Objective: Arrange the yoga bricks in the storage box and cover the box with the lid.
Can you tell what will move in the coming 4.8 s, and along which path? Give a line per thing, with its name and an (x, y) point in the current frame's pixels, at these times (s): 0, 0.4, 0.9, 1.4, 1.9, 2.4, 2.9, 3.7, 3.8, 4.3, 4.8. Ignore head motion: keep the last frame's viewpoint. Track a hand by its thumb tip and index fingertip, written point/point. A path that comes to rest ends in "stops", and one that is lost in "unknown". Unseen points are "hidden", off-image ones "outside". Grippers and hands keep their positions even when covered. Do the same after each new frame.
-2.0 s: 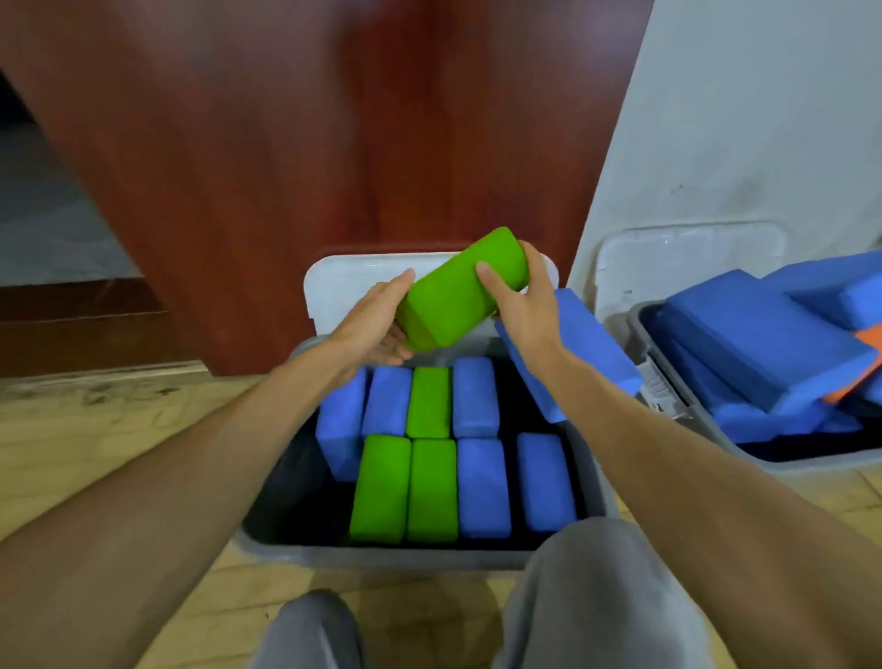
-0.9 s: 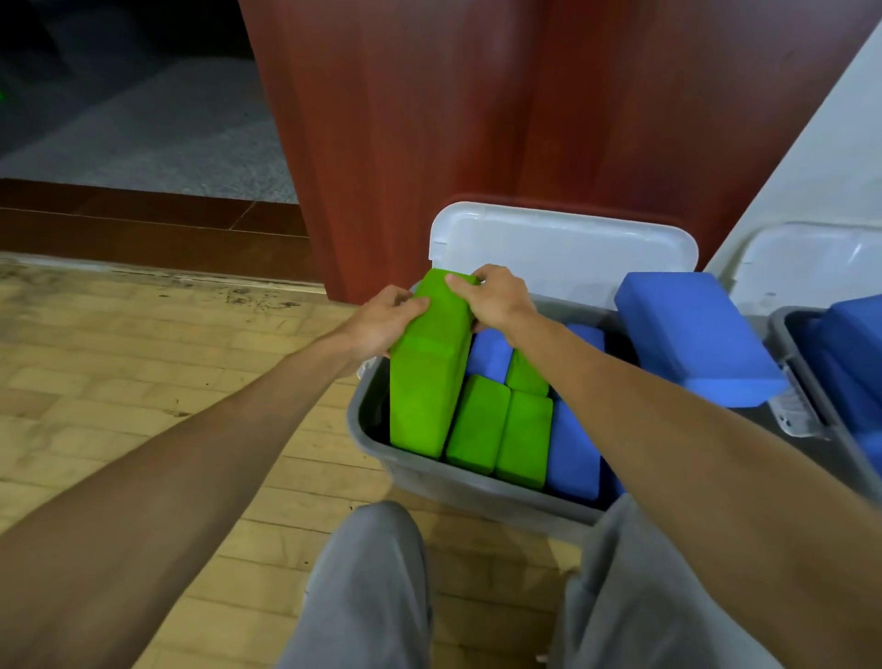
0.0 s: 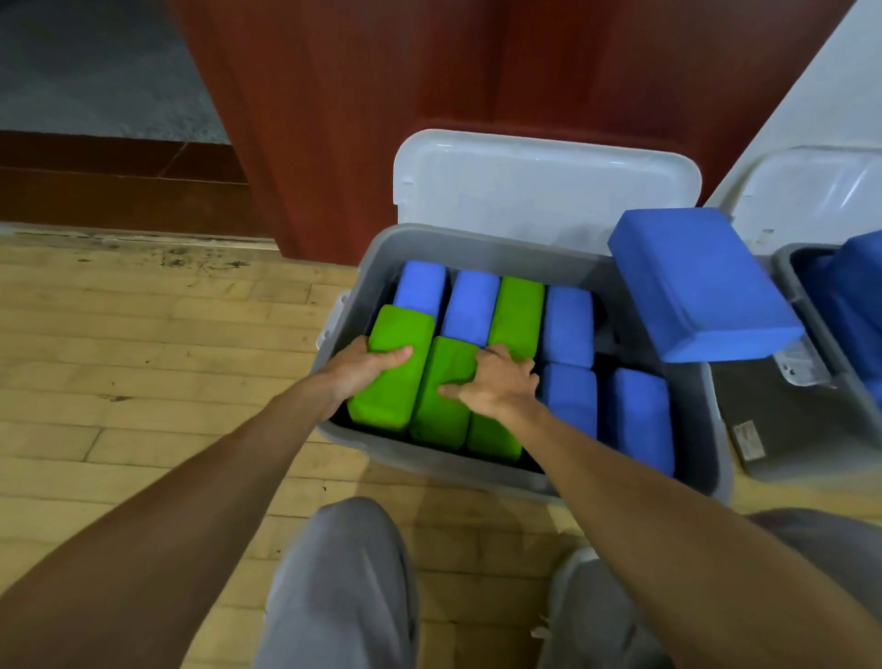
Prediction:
green yoga brick: (393, 366) (394, 371) (411, 352) (411, 352) (411, 352) (411, 352) (411, 352) (411, 352) (411, 352) (411, 352) (395, 368)
blue yoga brick: (700, 284) (700, 284) (700, 284) (679, 284) (675, 247) (683, 270) (687, 297) (625, 317) (620, 316) (638, 318) (638, 318)
left hand: (414, 352)/(402, 351) (414, 351)/(402, 300) (495, 318)/(500, 293) (667, 352)/(659, 296) (701, 294)/(689, 248) (665, 278)/(685, 268) (663, 320)/(690, 306) (586, 367)/(595, 347) (569, 375)/(582, 350) (485, 317)/(509, 308) (407, 356)/(413, 307)
right hand: (434, 385)/(477, 357) (437, 393)/(475, 347) (583, 291)/(584, 270) (728, 289)/(765, 349) (739, 244)/(795, 266) (715, 264)/(798, 232) (699, 301)/(782, 260) (642, 300)/(675, 278) (632, 301)/(656, 280) (557, 311)/(571, 287) (411, 353)/(429, 305)

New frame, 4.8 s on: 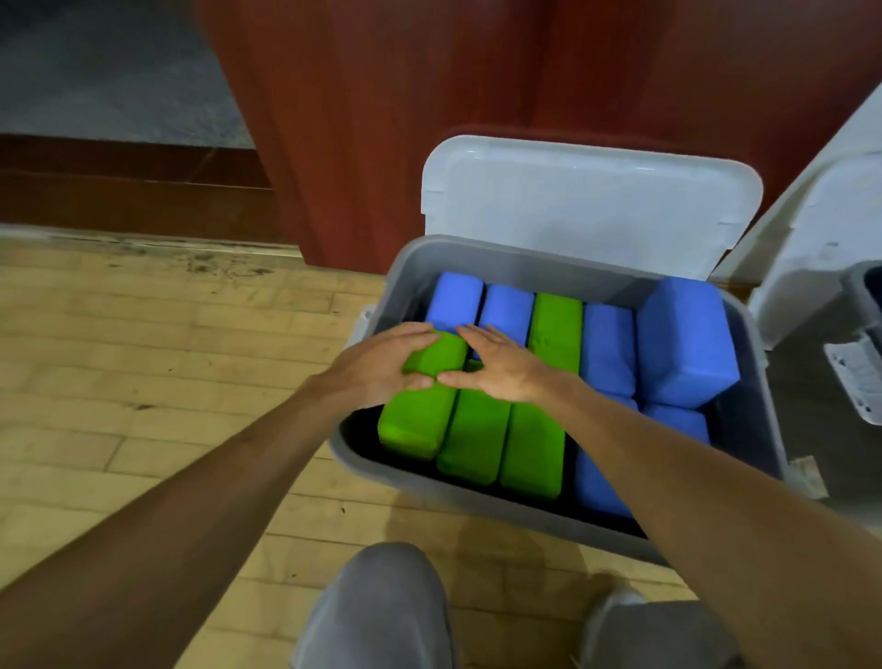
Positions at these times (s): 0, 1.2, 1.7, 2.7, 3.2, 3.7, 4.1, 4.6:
green yoga brick: (422, 397) (421, 410) (444, 396) stops
blue yoga brick: (686, 341) (686, 341) (668, 336) (669, 345) (684, 348) stops
left hand: (435, 381)/(441, 327) (423, 400)/(431, 347) (573, 409)/(581, 365) (609, 447)/(611, 374) (614, 420)/(640, 351) (627, 406)/(677, 366) (624, 404)/(646, 349) (561, 445)/(573, 367)
right hand: (438, 378)/(458, 324) (448, 400)/(458, 332) (675, 364)/(697, 318) (665, 402)/(671, 345) (675, 440)/(709, 376) (652, 457)/(689, 408) (648, 463)/(677, 355) (657, 475)/(687, 359)

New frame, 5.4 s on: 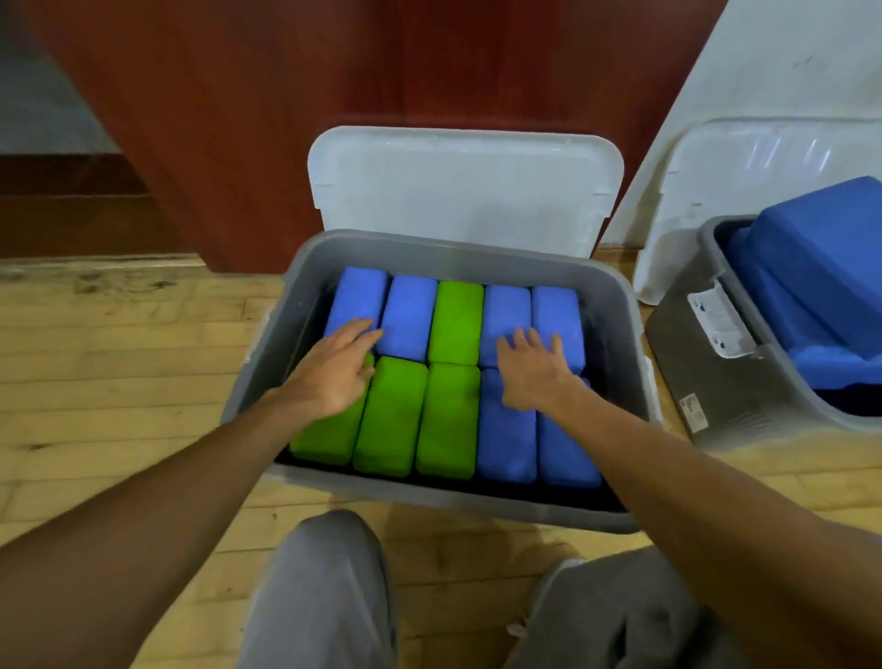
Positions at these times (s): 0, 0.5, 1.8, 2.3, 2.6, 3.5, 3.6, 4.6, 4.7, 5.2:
left hand: (371, 364)/(377, 323) (351, 331)/(346, 317) (461, 394)/(449, 339) (469, 376)/(454, 330) (468, 369)/(457, 326) unknown
right hand: (509, 394)/(506, 338) (371, 356)/(399, 324) (492, 373)/(529, 346) (506, 353)/(524, 306) (506, 346)/(516, 307) unknown

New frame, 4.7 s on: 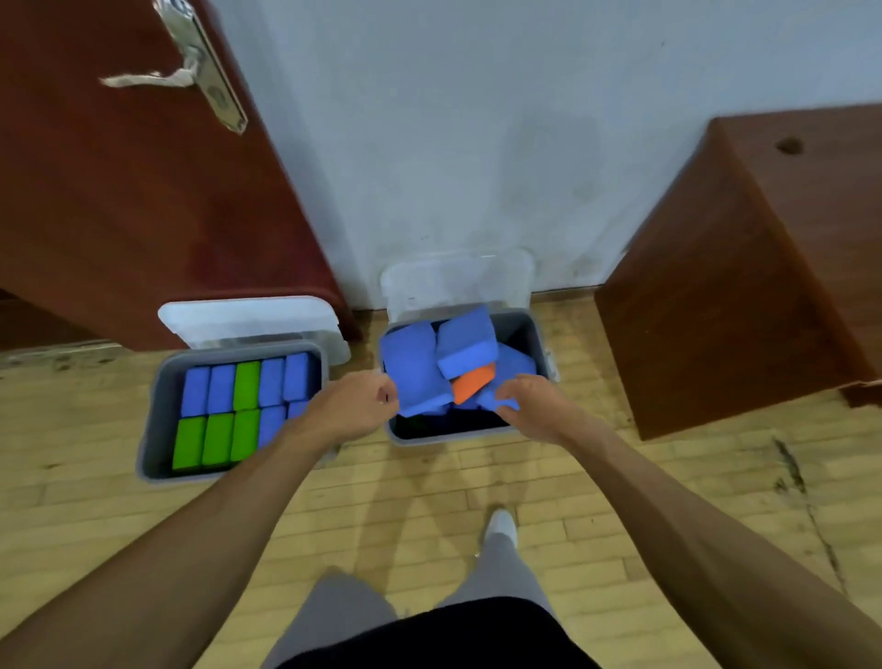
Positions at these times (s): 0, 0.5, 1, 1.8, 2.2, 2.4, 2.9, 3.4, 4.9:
blue yoga brick: (466, 342) (466, 342) (469, 344) (412, 353) (413, 356) (415, 358) (414, 353) (340, 343) (329, 346)
blue yoga brick: (413, 366) (413, 366) (413, 366) (413, 366) (419, 399) (421, 400) (422, 395) (373, 374) (352, 375)
left hand: (397, 398)/(397, 400) (434, 378)/(436, 374) (457, 366)/(451, 345) (411, 366)/(408, 369) (404, 377)/(399, 368) (400, 377)/(397, 368) (395, 375)/(391, 371) (346, 371)/(336, 368) (385, 406)/(390, 401)
right hand: (507, 405)/(512, 406) (514, 382)/(513, 376) (489, 339)/(513, 331) (443, 370)/(448, 361) (440, 371)/(441, 370) (439, 373)/(435, 370) (436, 367)/(432, 370) (375, 342)/(374, 339) (410, 371)/(421, 381)

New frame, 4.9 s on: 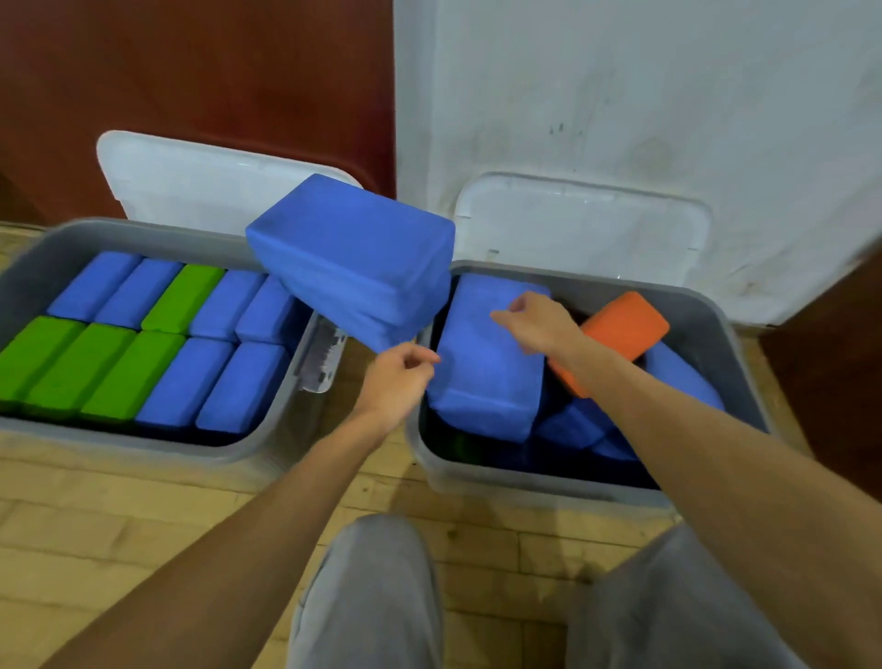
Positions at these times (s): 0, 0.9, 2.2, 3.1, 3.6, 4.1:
blue yoga brick: (489, 352) (509, 326) (553, 325) (652, 308) (650, 331) (754, 322)
orange yoga brick: (617, 332) (617, 332) (701, 249) (687, 246) (664, 257) (774, 232)
left hand: (425, 368)/(438, 361) (494, 345)/(450, 341) (539, 316)/(509, 323) (650, 243)/(618, 273) (628, 254)/(601, 256) (753, 261)/(715, 258)
right hand: (496, 312)/(516, 336) (534, 338)/(543, 344) (728, 249)/(792, 263) (761, 262)/(749, 272) (734, 271)/(723, 281) outside/(858, 250)

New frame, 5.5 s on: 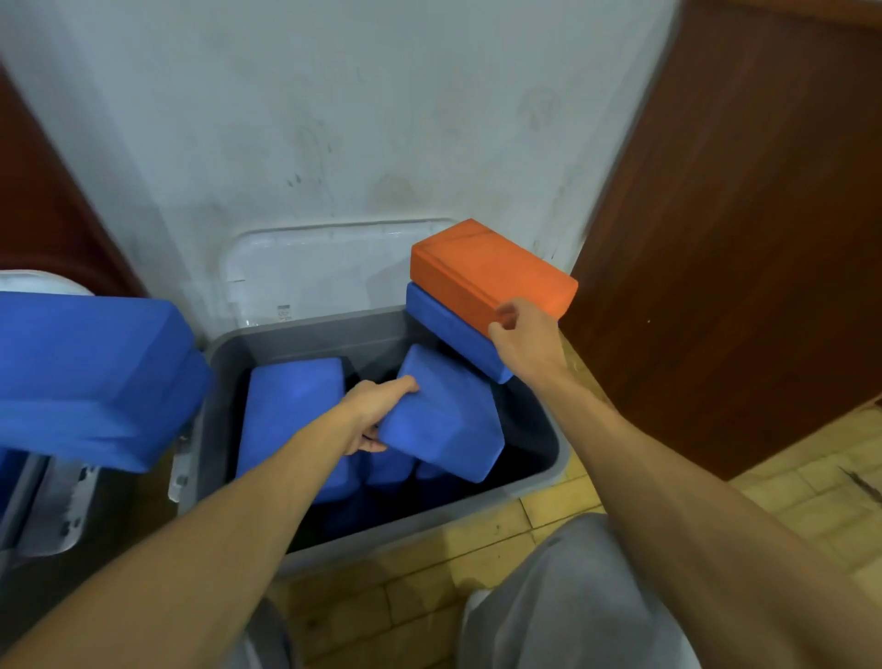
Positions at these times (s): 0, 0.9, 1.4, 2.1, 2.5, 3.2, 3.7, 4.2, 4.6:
blue yoga brick: (444, 412) (293, 409) stops
blue yoga brick: (389, 466) (389, 466) (409, 407) (408, 412) (418, 397) (416, 409) (448, 446) (449, 436) (444, 444)
blue yoga brick: (438, 477) (438, 477) (439, 424) (453, 425) (472, 430) (471, 421) (488, 429) (490, 425) (494, 440)
left hand: (418, 387)/(409, 405) (236, 446)/(225, 419) (398, 445)/(394, 407) (403, 411)/(387, 402) (412, 391)/(390, 392) (427, 412)/(402, 418) (467, 463)/(434, 437) (462, 445)/(440, 447) (355, 396)/(369, 385)
right hand: (495, 322)/(499, 306) (349, 414)/(352, 409) (428, 475)/(441, 430) (456, 438)/(476, 426) (476, 394)/(480, 394) (480, 408)/(488, 402) (478, 454)/(505, 425) (481, 446)/(509, 418) (438, 422)/(447, 424)

